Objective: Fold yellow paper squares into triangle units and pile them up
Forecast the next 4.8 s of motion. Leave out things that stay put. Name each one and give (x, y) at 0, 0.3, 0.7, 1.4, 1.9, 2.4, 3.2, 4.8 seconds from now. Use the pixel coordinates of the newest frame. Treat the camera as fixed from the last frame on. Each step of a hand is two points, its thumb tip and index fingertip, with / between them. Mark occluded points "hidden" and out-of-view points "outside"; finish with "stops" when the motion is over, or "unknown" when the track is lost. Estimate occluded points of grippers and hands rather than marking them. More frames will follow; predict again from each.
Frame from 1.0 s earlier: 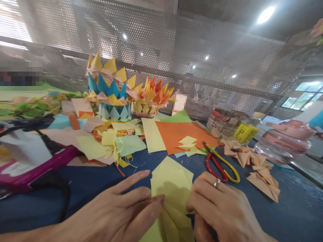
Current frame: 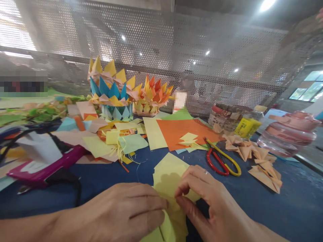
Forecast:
yellow paper folded into a triangle unit: (171, 218) (170, 220) (169, 216) (169, 209) (170, 207) (171, 208) (167, 203) (163, 209)
left hand: (157, 226)/(172, 221) (155, 224)/(169, 221) (159, 224)/(158, 229) (160, 214)/(164, 223) (159, 208)/(158, 224) (160, 206)/(156, 217) (161, 204)/(162, 205) (150, 208)/(157, 213)
right hand: (181, 192)/(180, 201) outside/(181, 231) (171, 213)/(182, 229) (176, 213)/(184, 232) (181, 213)/(185, 227) (185, 209)/(180, 211) (179, 219)/(176, 205) (172, 198)/(176, 196)

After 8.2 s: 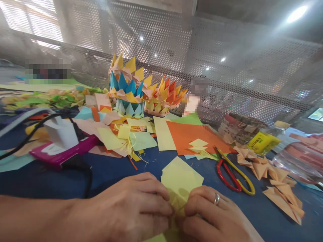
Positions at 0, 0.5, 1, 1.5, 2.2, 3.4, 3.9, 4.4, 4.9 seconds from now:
yellow paper folded into a triangle unit: (178, 207) (176, 204) (174, 206) (174, 208) (175, 209) (178, 209) (210, 178) (210, 175) (203, 183)
left hand: (163, 241)/outside outside outside outside/(170, 240) (165, 213)/(164, 229) (169, 232)/(183, 203) (202, 181)/(192, 186) (199, 180)/(203, 162) (200, 189)/(187, 192)
right hand: (186, 215)/(184, 231) (184, 225)/(179, 233) (188, 210)/(187, 222) (185, 207)/(186, 219) (190, 211)/(184, 211) (197, 211)/(193, 207) (222, 174)/(208, 175) (214, 174)/(203, 175) (207, 180)/(201, 179)

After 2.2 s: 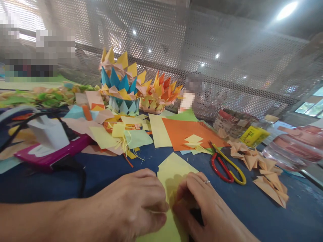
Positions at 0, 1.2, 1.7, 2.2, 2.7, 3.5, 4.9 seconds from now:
yellow paper folded into a triangle unit: (171, 202) (175, 203) (207, 172) (208, 169) (200, 178) (201, 169) (205, 143)
left hand: (162, 206)/(160, 221) (165, 223)/(178, 196) (195, 174)/(187, 179) (193, 173)/(197, 156) (194, 182)/(182, 185) (193, 171)/(177, 177) (174, 187)/(176, 169)
right hand: (185, 203)/(180, 204) (192, 202)/(188, 199) (215, 166)/(202, 168) (207, 166)/(198, 169) (200, 173)/(196, 172) (211, 156)/(209, 168) (199, 166)/(197, 173)

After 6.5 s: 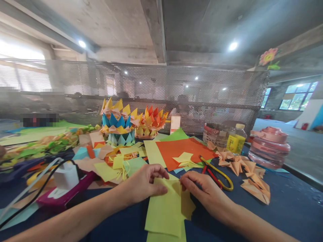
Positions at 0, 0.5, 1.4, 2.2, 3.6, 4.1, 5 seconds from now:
yellow paper square: (165, 207) (175, 194) (174, 178) (176, 183) (174, 193) (174, 191) (170, 186)
left hand: (170, 192)/(167, 181) (171, 185)/(168, 182) (175, 179)/(175, 185) (179, 183)/(177, 185) (176, 202)/(171, 205) (174, 200)/(171, 204) (170, 193)/(168, 195)
right hand: (182, 179)/(183, 191) (179, 183)/(183, 192) (180, 186)/(188, 190) (181, 180)/(183, 167) (177, 192)/(181, 201) (174, 200)/(174, 201) (180, 195)/(188, 199)

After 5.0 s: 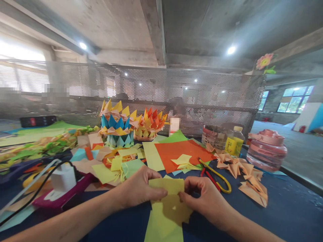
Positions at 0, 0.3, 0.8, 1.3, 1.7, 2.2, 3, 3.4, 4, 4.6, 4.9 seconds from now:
yellow paper square: (167, 188) (165, 184) (164, 183) (170, 196) (172, 193) (175, 185) (178, 180) (177, 183) (177, 183) (176, 184) (173, 190)
left hand: (168, 195)/(166, 197) (164, 190)/(164, 194) (162, 189)/(163, 191) (169, 208)/(168, 211) (167, 202)/(165, 204) (162, 190)/(158, 194) (161, 171)/(149, 182) (167, 178)/(165, 174) (165, 185)/(165, 177) (164, 186)/(165, 178) (160, 189)/(168, 179)
right hand: (178, 197)/(186, 201) (180, 191)/(182, 195) (183, 187)/(184, 189) (172, 206)/(176, 212) (173, 199)/(176, 206) (177, 188)/(183, 196) (180, 182)/(184, 191) (179, 184)/(182, 190) (179, 184)/(182, 191) (179, 185)/(181, 192) (177, 191)/(185, 200)

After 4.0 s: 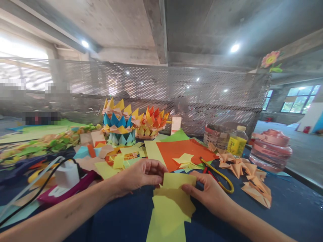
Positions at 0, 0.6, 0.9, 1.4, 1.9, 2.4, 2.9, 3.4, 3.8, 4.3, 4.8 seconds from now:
yellow paper square: (179, 182) (179, 183) (176, 189) (174, 194) (172, 199) (167, 205) (160, 205) (160, 202) (161, 204) (161, 214) (160, 217)
left hand: (167, 184)/(167, 176) (166, 185)/(167, 177) (163, 188)/(170, 178) (165, 199)/(174, 185) (163, 192)/(172, 187) (159, 215)/(162, 219) (156, 222)/(161, 233) (150, 207)/(160, 217) (147, 200)/(154, 213) (159, 215)/(154, 223) (150, 218)/(157, 216)
right hand: (181, 183)/(184, 190) (181, 185)/(183, 191) (180, 190)/(187, 199) (179, 201)/(174, 174) (181, 197)/(176, 208) (179, 208)/(175, 217) (168, 211)/(174, 217) (169, 208)/(174, 212) (172, 209)/(173, 212) (168, 216)/(172, 220) (167, 214)/(169, 217)

